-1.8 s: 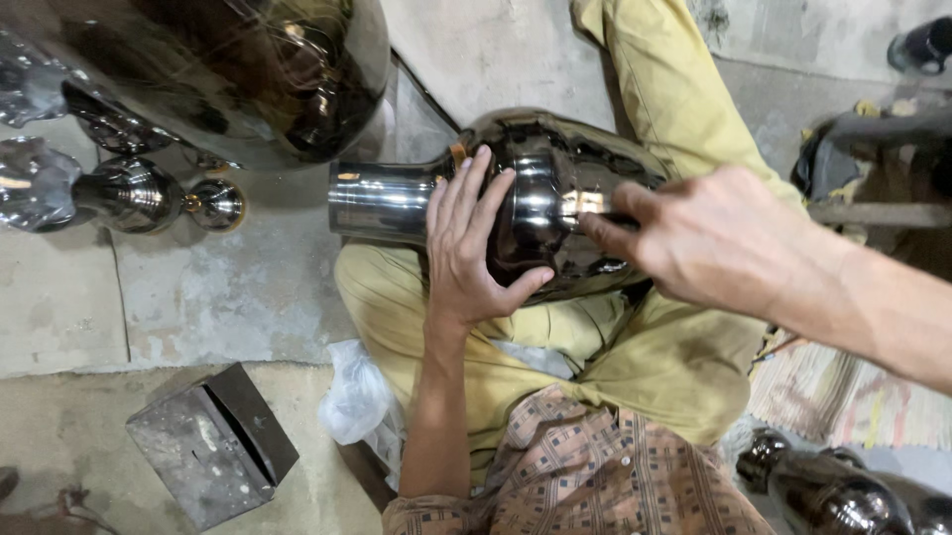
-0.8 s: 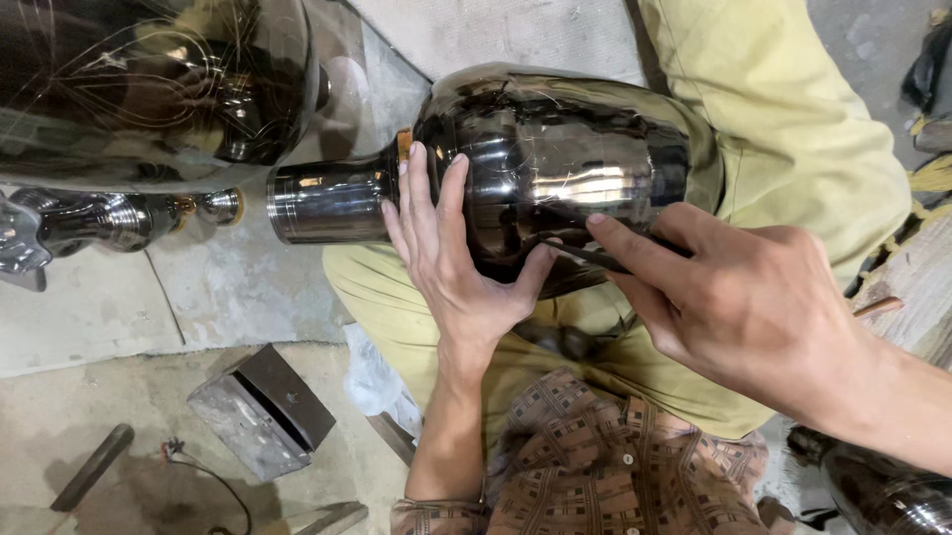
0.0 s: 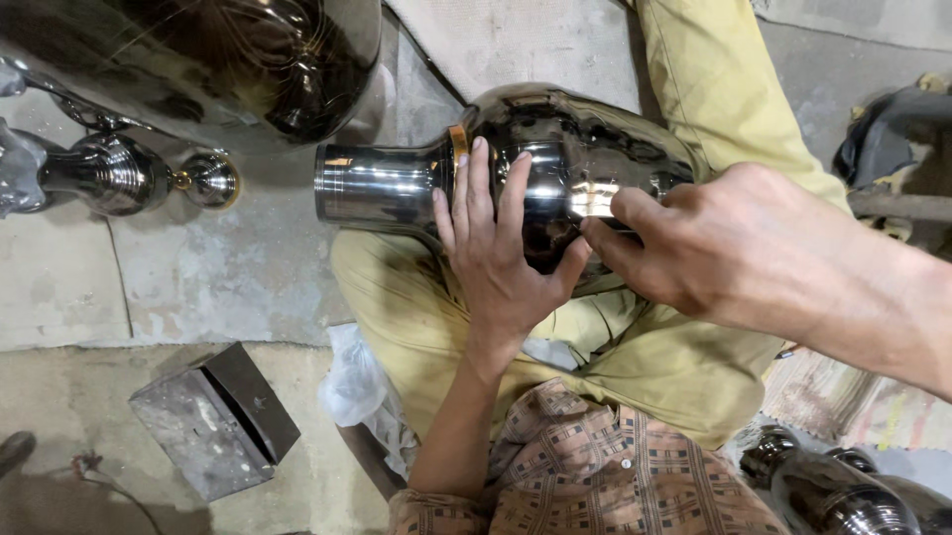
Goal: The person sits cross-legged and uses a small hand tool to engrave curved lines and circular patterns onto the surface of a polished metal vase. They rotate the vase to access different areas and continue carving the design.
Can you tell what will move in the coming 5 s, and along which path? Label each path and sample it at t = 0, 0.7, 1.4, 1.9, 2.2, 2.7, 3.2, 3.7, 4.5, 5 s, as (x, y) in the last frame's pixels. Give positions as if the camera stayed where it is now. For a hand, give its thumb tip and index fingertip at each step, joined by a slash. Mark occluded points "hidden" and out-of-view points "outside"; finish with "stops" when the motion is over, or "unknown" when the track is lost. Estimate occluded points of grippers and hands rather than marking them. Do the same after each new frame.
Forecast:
black metal divider compass: (622, 230) (647, 218) (626, 247) (614, 248) (612, 254) (706, 286) (693, 290) (673, 251) (681, 241) (677, 249)
left hand: (594, 236)/(520, 155) (593, 236)/(526, 156) (552, 258)/(527, 150) (553, 256)/(522, 150) (544, 253)/(515, 160) (310, 201)/(303, 158) (334, 189)/(334, 176) (360, 225)/(317, 231) (603, 282)/(591, 239) (573, 274)/(537, 235)
right hand: (652, 254)/(579, 223) (688, 231)/(608, 195) (707, 266)/(643, 211) (676, 281)/(636, 222) (643, 272)/(644, 241) (684, 308)/(697, 255) (674, 315)/(683, 247) (670, 280)/(676, 206) (678, 264)/(681, 202) (678, 278)/(681, 215)

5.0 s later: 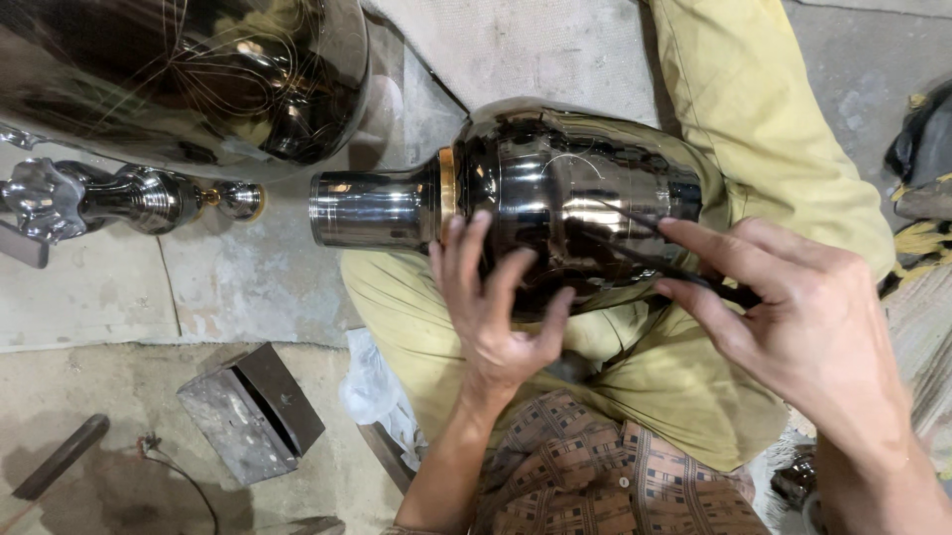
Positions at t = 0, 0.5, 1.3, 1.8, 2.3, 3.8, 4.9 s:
black metal divider compass: (669, 265) (664, 269) (656, 268) (631, 261) (625, 285) (627, 283) (615, 281)
left hand: (569, 284)/(527, 248) (601, 295)/(596, 248) (602, 294)/(594, 247) (553, 293)/(521, 262) (569, 275)/(522, 243) stops
right hand: (670, 294)/(673, 229) (659, 296)/(650, 236) (652, 296)/(644, 241) (687, 272)/(622, 259) (714, 318)/(622, 296) (740, 323)/(621, 297) (723, 324)/(620, 301)

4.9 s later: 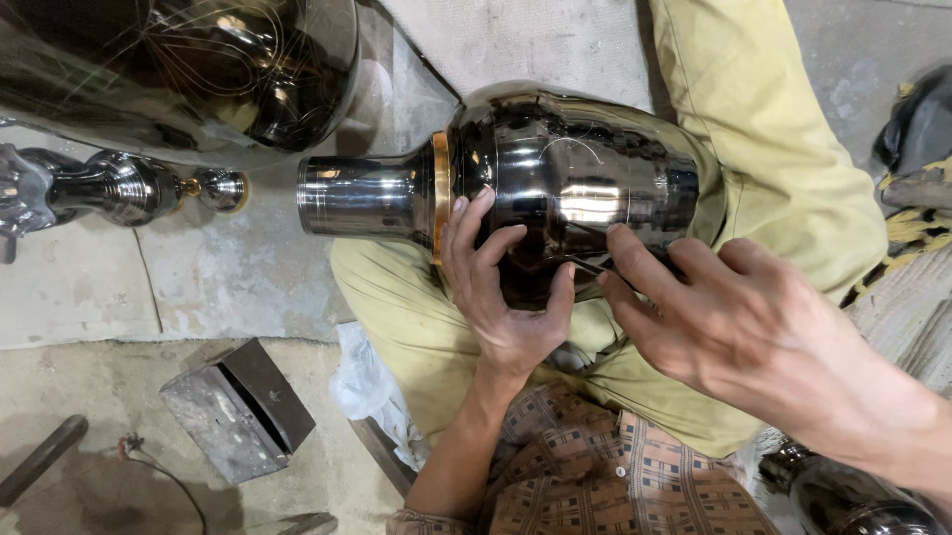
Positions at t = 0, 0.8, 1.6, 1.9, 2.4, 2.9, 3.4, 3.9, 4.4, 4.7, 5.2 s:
dark polished metal vase with gold neck ring: (528, 196) (523, 205) (520, 210) (529, 215) (521, 213) (522, 211) (521, 209) (518, 212) (525, 207) (531, 206) (537, 207)
black metal divider compass: (613, 272) hidden hidden (609, 254) (600, 257) (607, 266) (590, 253) (616, 252) (611, 228) hidden hidden
left hand: (568, 264)/(516, 227) (572, 251)/(554, 188) (566, 232)/(574, 237) (564, 276)/(505, 161) (565, 278)/(497, 155) (534, 267)/(493, 156) (501, 249)/(490, 152) (499, 254)/(488, 153) (496, 256)/(493, 151) (499, 254)/(488, 150) (503, 247)/(485, 147)
right hand: (721, 314)/(618, 291) (593, 250)/(597, 204) (557, 274)/(590, 198) (642, 268)/(627, 256) (615, 278)/(598, 249) (625, 280)/(605, 245) (616, 297)/(588, 240) (653, 287)/(628, 235) (689, 237)/(671, 228) (675, 205)/(703, 223) (663, 209)/(694, 237)

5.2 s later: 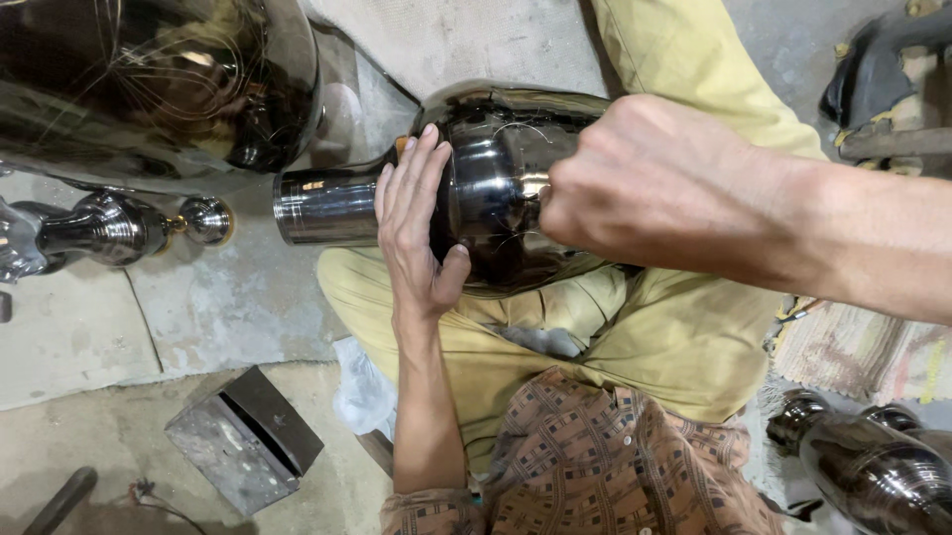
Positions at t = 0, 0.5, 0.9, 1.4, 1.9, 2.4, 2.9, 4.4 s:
dark polished metal vase with gold neck ring: (494, 190) (494, 189) (496, 184) (512, 189) (506, 193) (511, 198) (517, 203) (507, 200)
black metal divider compass: hidden hidden hidden (886, 159) (838, 314) (814, 300) (796, 312) (796, 312)
orange-handled engraving tool: (800, 309) (800, 309) (800, 309) (800, 309) (800, 309) (800, 309) (800, 309) (774, 317)
left hand: (467, 232)/(439, 141) (464, 233)/(436, 141) (465, 234)/(437, 140) (424, 225)/(399, 173) (300, 211)/(281, 193) (308, 231)/(293, 201) (313, 236)/(301, 208) (309, 232)/(295, 201)
right hand: (605, 173)/(638, 196) (598, 194)/(614, 214) (622, 165)/(637, 177) (859, 216)/(885, 199) (836, 330)/(858, 331) (807, 338)/(831, 323) (753, 300)/(783, 295) (771, 338)/(774, 327)

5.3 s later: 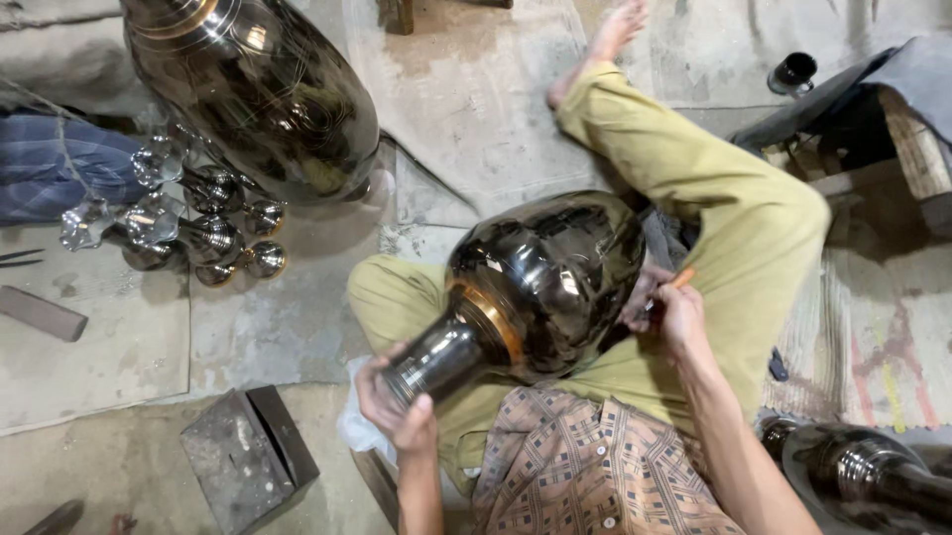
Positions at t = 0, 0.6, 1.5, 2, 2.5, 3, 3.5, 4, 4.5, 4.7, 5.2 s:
dark polished metal vase with gold neck ring: (528, 294) (533, 291) (556, 265) (564, 240) (560, 227) (550, 227) (547, 223) stops
orange-handled engraving tool: (672, 287) (632, 261) (664, 267) (680, 255) (648, 220) (596, 192) (599, 192) (602, 198) (602, 194) (603, 197) (609, 201)
left hand: (424, 396)/(386, 354) (523, 443)/(476, 374) (598, 414)/(500, 360) (547, 294)/(464, 269) (539, 241)/(493, 223) (530, 245)/(490, 225) (529, 241)/(487, 220) stops
right hand: (655, 291)/(638, 273) (624, 270)/(620, 243) (653, 278)/(639, 246) (669, 266)/(643, 240) (633, 234)/(644, 183) (572, 238)/(564, 199) (566, 227)/(560, 205) (577, 230)/(572, 226) (581, 231)/(576, 224) (582, 234)/(576, 230) (591, 237)/(584, 234)

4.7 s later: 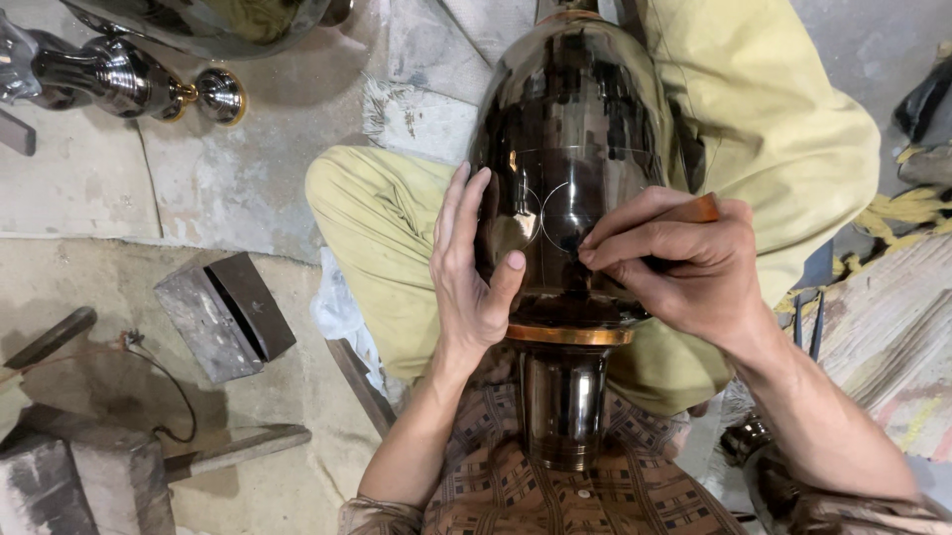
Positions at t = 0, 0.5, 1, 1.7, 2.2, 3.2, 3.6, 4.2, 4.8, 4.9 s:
dark polished metal vase with gold neck ring: (565, 214) (572, 211) (575, 212) (575, 213) (578, 216) (604, 214) stops
orange-handled engraving tool: (662, 224) (669, 231) (672, 239) (680, 245) (693, 256) (752, 290) (755, 296) (753, 304) stops
left hand: (519, 251)/(479, 174) (519, 253)/(479, 173) (523, 254)/(481, 172) (523, 255)/(480, 172) (523, 255)/(483, 174) (543, 255)/(506, 175) (546, 256)/(503, 175) stops
right hand: (607, 256)/(595, 261) (621, 263)/(607, 269) (628, 264)/(616, 278) (638, 278)/(627, 285) (653, 296)/(639, 301) (683, 271)/(698, 271) (686, 272)/(698, 274) (683, 277)/(696, 282) stops

